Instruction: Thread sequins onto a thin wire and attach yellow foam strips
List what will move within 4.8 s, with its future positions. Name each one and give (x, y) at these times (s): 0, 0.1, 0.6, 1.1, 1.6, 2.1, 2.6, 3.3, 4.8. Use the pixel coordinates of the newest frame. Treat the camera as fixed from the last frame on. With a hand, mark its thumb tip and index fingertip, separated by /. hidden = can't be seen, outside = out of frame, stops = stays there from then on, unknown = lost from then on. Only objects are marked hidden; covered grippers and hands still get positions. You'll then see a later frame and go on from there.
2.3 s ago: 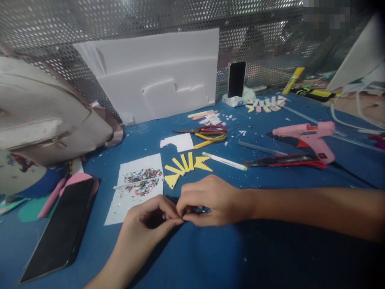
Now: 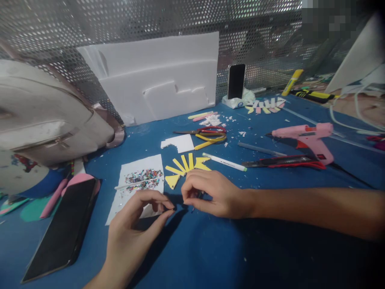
thin wire threaded with sequins: (191, 206) (190, 206) (183, 207) (183, 207) (183, 207) (183, 209) (183, 211) (196, 213) (198, 200)
left hand: (169, 211)/(166, 204) (169, 211)/(166, 206) (171, 211)/(168, 207) (171, 211)/(168, 208) (171, 211)/(168, 209) (171, 212)/(168, 207) (172, 213)/(170, 211) (179, 218)/(174, 227) (176, 214)/(174, 221)
right hand: (188, 202)/(190, 205) (188, 204)/(190, 205) (185, 207)/(189, 206) (185, 208)/(189, 205) (186, 207)/(189, 206) (186, 209)/(189, 208) (185, 212)/(187, 210) (186, 214)/(187, 217) unknown

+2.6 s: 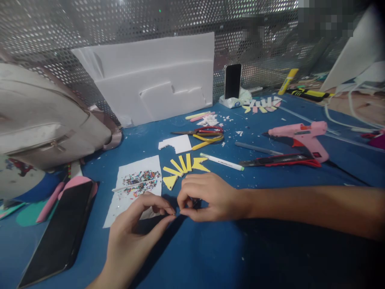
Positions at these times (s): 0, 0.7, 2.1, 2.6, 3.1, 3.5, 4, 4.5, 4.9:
thin wire threaded with sequins: (180, 212) (193, 213) (195, 200) (195, 200) (190, 202) (187, 203) (192, 203) (195, 198) (195, 199)
left hand: (169, 214)/(167, 212) (176, 219)/(171, 228) (174, 215)/(172, 222) (173, 213)/(171, 221) unknown

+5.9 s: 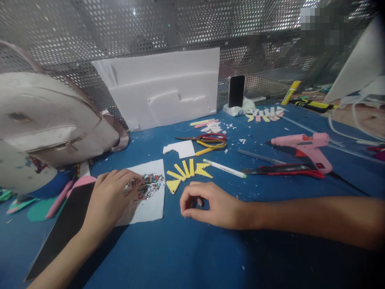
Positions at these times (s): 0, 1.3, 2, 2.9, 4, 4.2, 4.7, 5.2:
thin wire threaded with sequins: (198, 204) (198, 204) (198, 204) (196, 201) (185, 216) (184, 217) (195, 216) (193, 217)
left hand: (138, 183)/(139, 184) (140, 185)/(142, 187) (139, 187)/(137, 188) (176, 216)/(176, 221) (177, 219)/(174, 217) (177, 220)/(174, 218) (180, 223)/(177, 222) (177, 225)/(169, 225)
right hand: (186, 215)/(186, 217) (186, 214)/(186, 215) (186, 215)/(185, 217) (186, 211)/(186, 211) (190, 215)/(195, 216) (190, 216)/(194, 218) (187, 222)/(188, 222) (188, 224)/(187, 224)

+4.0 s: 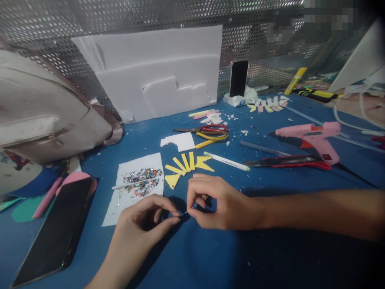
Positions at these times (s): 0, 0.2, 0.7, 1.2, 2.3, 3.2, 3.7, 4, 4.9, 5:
thin wire threaded with sequins: (186, 213) (185, 214) (197, 212) (195, 214) (193, 217) (197, 202) (199, 200) stops
left hand: (177, 216)/(174, 215) (178, 217)/(175, 215) (180, 220)/(178, 220) (178, 223)/(169, 224) (171, 225)/(174, 233) (142, 194)/(147, 192) (145, 187)/(150, 186) (144, 186)/(147, 188) (160, 203)/(159, 207) (166, 211)/(165, 216)
right hand: (192, 212)/(198, 214) (192, 214)/(196, 215) (189, 220)/(190, 220) (189, 222)/(189, 222) (185, 235)/(186, 224) (186, 218)/(186, 218) (186, 214)/(187, 214) (185, 215)/(187, 215) (186, 208)/(189, 210) (188, 207)/(190, 208)

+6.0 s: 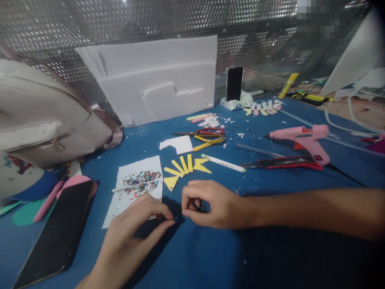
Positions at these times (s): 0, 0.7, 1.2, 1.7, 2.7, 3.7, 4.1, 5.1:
thin wire threaded with sequins: (199, 207) (189, 221) (188, 224) (194, 214) (201, 215) (202, 212) (201, 212) (195, 209)
left hand: (171, 218)/(171, 221) (178, 224)/(173, 228) (177, 228)/(174, 237) (183, 260)/(191, 275) (169, 222)/(176, 228) (141, 191)/(144, 191) (144, 189)/(146, 191) (170, 221)/(172, 221)
right hand: (187, 215)/(191, 215) (186, 225)/(182, 226) (188, 226)/(187, 228) (196, 224)/(194, 219) (187, 222)/(191, 226) (189, 220)/(194, 225) (189, 218)/(193, 223) (192, 211)/(195, 217)

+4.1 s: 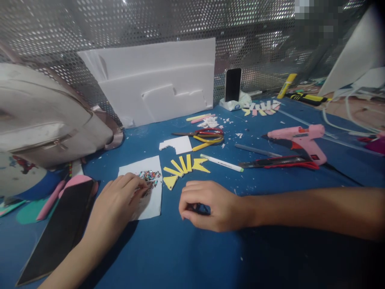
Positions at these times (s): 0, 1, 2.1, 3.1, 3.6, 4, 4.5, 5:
left hand: (144, 188)/(145, 190) (168, 219)/(170, 218) (173, 218)/(175, 217) (172, 218)/(174, 219) (169, 218)/(179, 212) (171, 220)/(184, 212) stops
right hand: (187, 216)/(190, 221) (190, 208)/(193, 215) (188, 215)/(191, 217) (189, 210)/(192, 213) (200, 209)/(206, 209) stops

